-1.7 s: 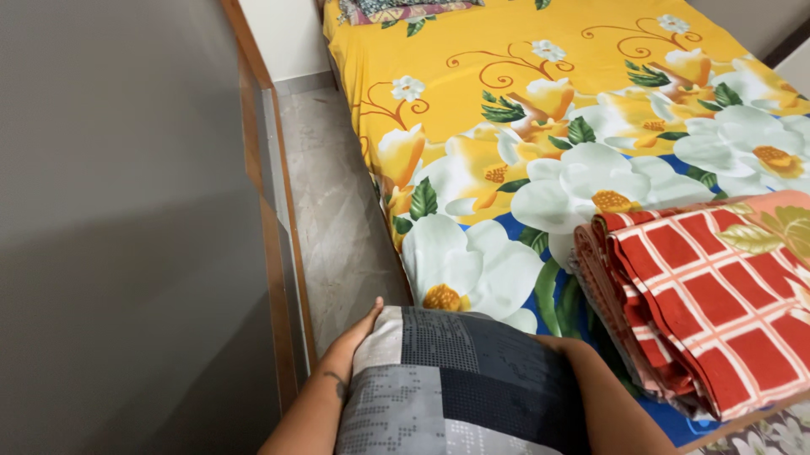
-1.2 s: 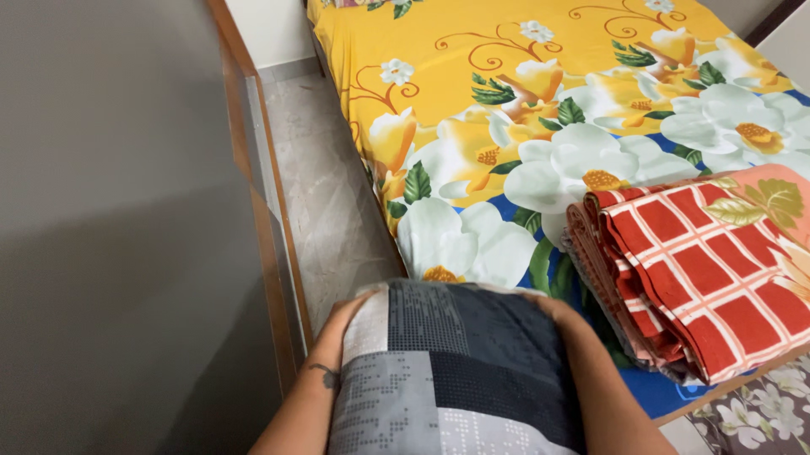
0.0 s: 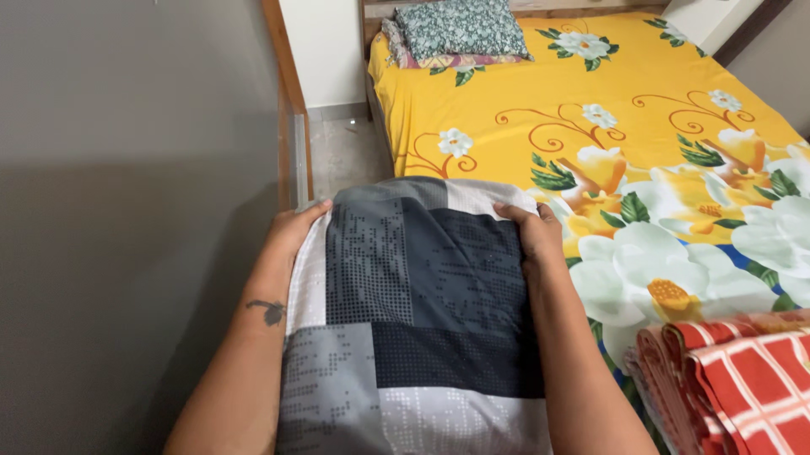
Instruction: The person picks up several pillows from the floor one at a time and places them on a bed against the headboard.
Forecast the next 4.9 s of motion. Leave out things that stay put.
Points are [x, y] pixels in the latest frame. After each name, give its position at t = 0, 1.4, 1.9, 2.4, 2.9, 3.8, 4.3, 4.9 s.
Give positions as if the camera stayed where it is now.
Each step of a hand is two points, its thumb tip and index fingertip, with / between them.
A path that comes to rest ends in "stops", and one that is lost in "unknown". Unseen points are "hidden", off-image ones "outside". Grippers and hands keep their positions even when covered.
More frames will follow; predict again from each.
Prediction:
grey and black patchwork pillow: [415, 318] [353, 82] [357, 45] [371, 20] outside [402, 23] [407, 24] [413, 19]
left hand: [328, 203]/[326, 216] outside/[287, 17] outside outside outside outside outside [383, 9]/outside
right hand: [501, 206]/[534, 201] outside outside outside outside [413, 34]/[436, 54] [398, 30]/[407, 62] [393, 41]/[427, 26]

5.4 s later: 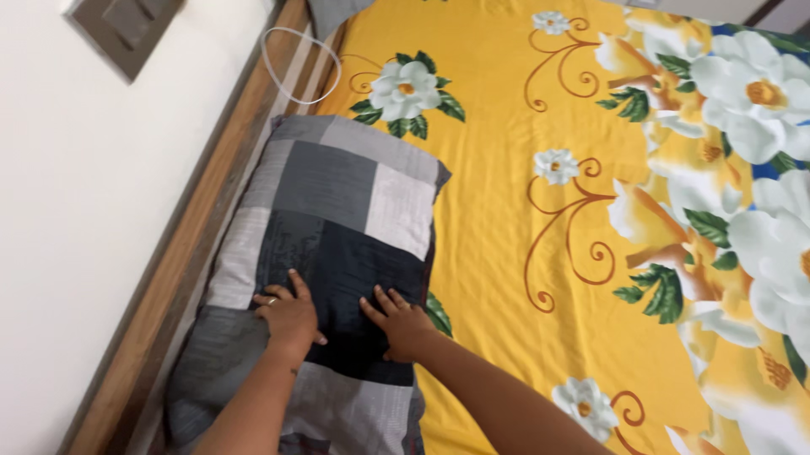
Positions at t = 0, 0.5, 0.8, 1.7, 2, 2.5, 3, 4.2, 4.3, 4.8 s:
left hand: [325, 340]/[290, 270] [360, 314]/[345, 286] [516, 332]/[508, 296] outside outside outside outside outside outside outside
right hand: [388, 361]/[362, 300] [551, 355]/[533, 312] [778, 402]/[780, 348] outside outside outside outside outside outside outside

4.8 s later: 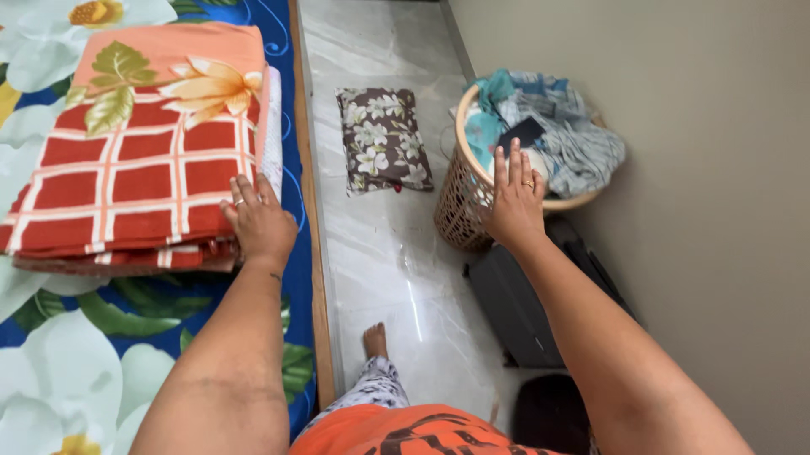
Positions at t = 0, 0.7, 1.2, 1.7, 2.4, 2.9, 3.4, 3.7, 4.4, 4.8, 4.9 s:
brown floral pillow: [383, 139] [383, 139] [383, 139] [383, 139] [396, 121] [400, 123] [406, 60] [392, 42] [371, 7] outside outside
left hand: [280, 211]/[256, 175] [291, 72]/[273, 43] [316, 46]/[306, 25] [358, 81]/[348, 73] [377, 113]/[368, 127] [399, 83]/[395, 88] outside outside outside outside outside
right hand: [479, 209]/[503, 150] [406, 86]/[411, 36] [416, 59]/[423, 24] [410, 85]/[422, 70] [417, 91]/[435, 100] [426, 115]/[424, 124] [421, 65]/[412, 73] [417, 8]/[406, 18] outside outside outside

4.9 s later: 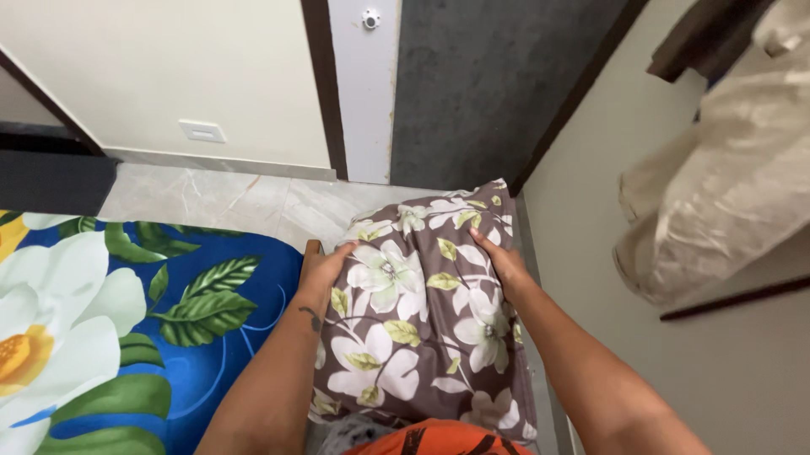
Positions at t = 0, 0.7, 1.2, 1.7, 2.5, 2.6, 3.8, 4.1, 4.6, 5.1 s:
brown floral pillow: [420, 313] [366, 208] [310, 184] [286, 146] [171, 159] [154, 161] outside outside outside outside
left hand: [354, 243]/[333, 252] [282, 136]/[267, 164] [206, 123]/[208, 142] [184, 115]/[189, 132] [47, 160]/[66, 176] [28, 155]/[55, 166] outside outside outside outside
right hand: [473, 235]/[488, 251] [383, 113]/[403, 127] [326, 86]/[342, 100] [270, 48]/[279, 60] [126, 61]/[138, 75] [106, 63]/[119, 75] outside outside outside outside

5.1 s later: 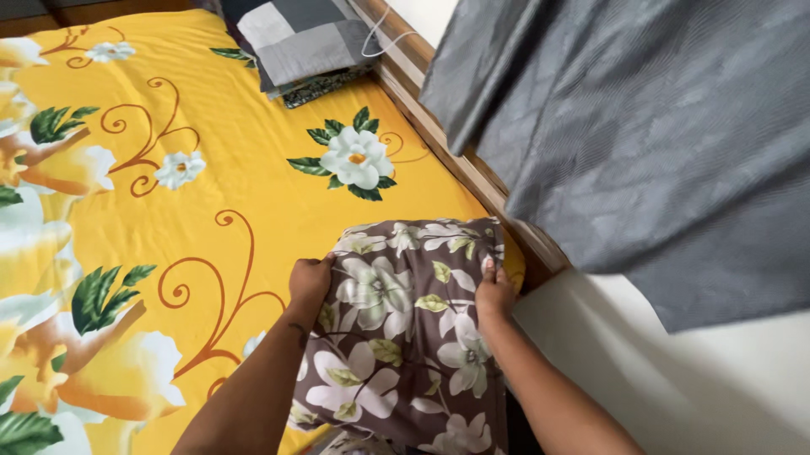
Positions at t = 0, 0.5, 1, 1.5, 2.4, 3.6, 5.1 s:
brown floral pillow: [405, 335] [400, 258] [404, 161] [390, 140] [381, 112] [355, 89] hidden
left hand: [331, 254]/[325, 272] [322, 226]/[320, 247] [339, 167]/[338, 186] [384, 217]/[360, 206] [386, 211]/[367, 195] [212, 452]/outside outside
right hand: [488, 261]/[492, 269] [461, 200]/[463, 211] [447, 128]/[448, 136] [419, 180]/[426, 157] [421, 187]/[400, 165] [232, 237]/[176, 200] outside

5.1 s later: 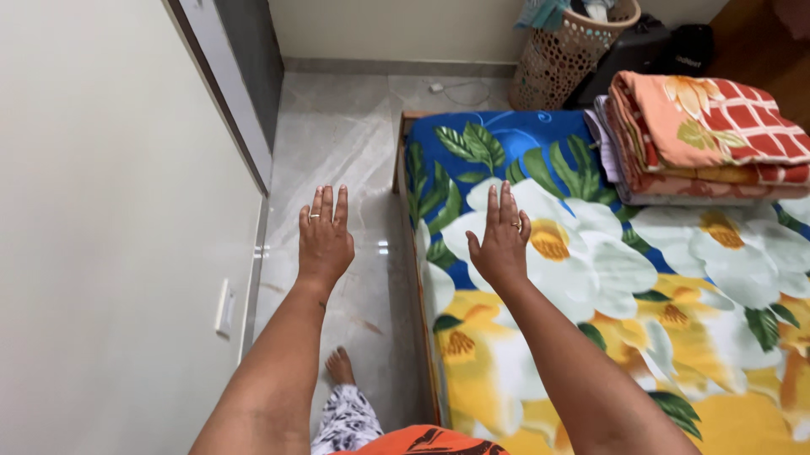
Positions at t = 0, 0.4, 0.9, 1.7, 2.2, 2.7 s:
left hand: [341, 229]/[341, 188] [309, 132]/[309, 93] [331, 69]/[335, 37] outside outside outside
right hand: [468, 234]/[494, 188] [423, 143]/[441, 97] [423, 89]/[446, 54] outside outside outside

